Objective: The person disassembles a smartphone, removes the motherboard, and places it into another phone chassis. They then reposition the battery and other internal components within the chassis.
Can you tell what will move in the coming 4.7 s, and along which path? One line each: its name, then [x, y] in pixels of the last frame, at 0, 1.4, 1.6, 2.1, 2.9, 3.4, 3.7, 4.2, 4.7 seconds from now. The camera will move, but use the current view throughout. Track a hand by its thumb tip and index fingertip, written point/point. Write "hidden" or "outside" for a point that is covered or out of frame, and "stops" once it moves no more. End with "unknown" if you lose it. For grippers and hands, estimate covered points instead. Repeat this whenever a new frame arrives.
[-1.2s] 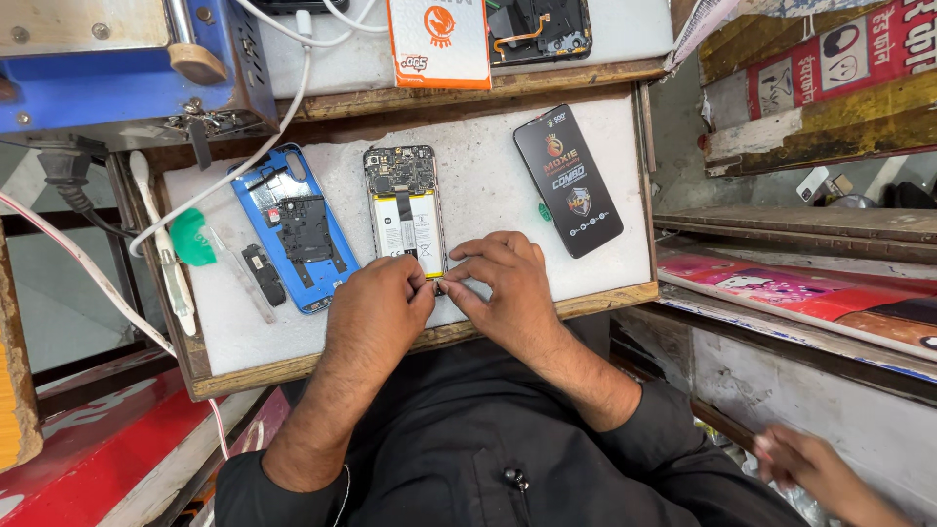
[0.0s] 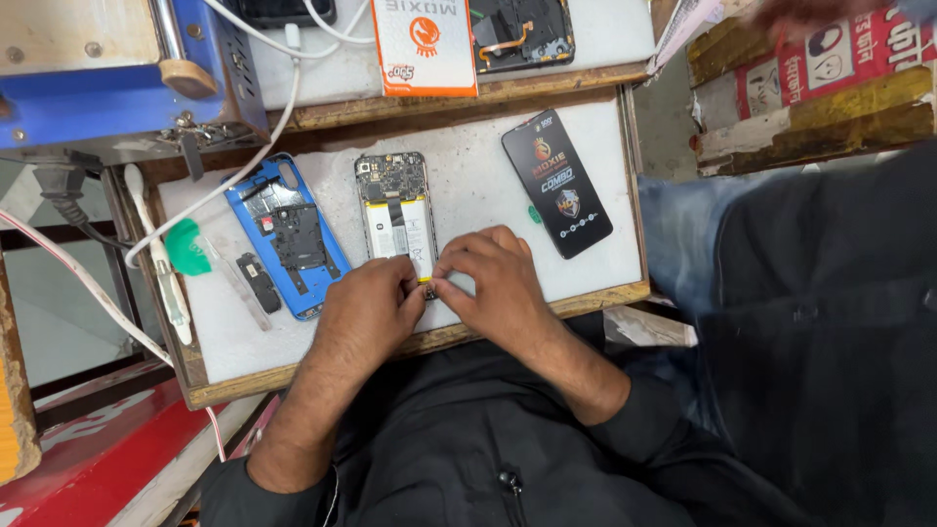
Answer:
black replacement phone screen with Moxie logo: [556, 183] [556, 183] [554, 178] [542, 180] [499, 204] [519, 203] stops
left hand: [419, 294]/[406, 291] [419, 290]/[409, 284] [418, 288]/[409, 285] [503, 281]/[468, 212] [523, 268]/[486, 168] [540, 275]/[480, 174] [538, 277]/[481, 173] [540, 278]/[480, 179] [540, 279]/[475, 180]
right hand: [438, 286]/[441, 275] [503, 238]/[508, 218] [559, 214]/[597, 147] [556, 188]/[571, 142] [531, 211]/[523, 175] [554, 224]/[550, 189] stops

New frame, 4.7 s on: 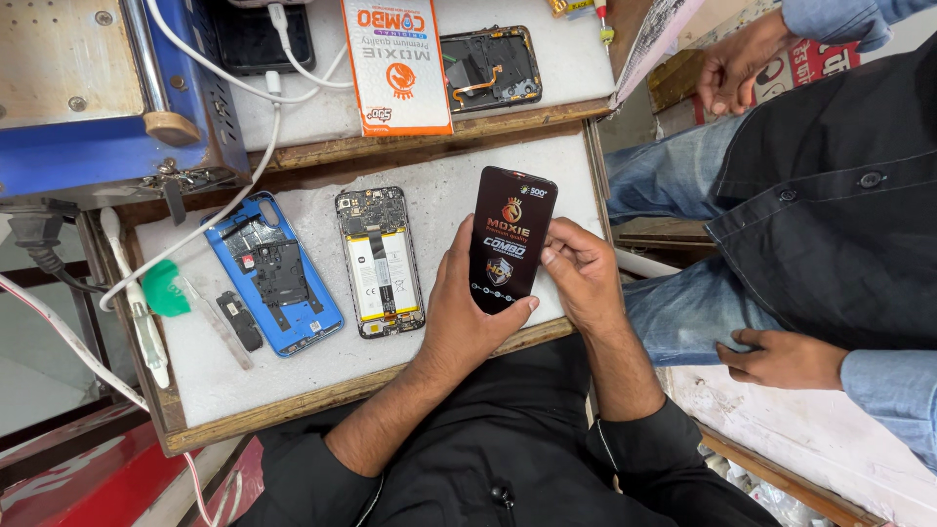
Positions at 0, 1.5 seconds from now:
black replacement phone screen with Moxie logo: [511, 240] [519, 217]
left hand: [533, 306]/[467, 215] [226, 346]/[204, 322]
right hand: [544, 253]/[535, 225] [502, 276]/[489, 255]

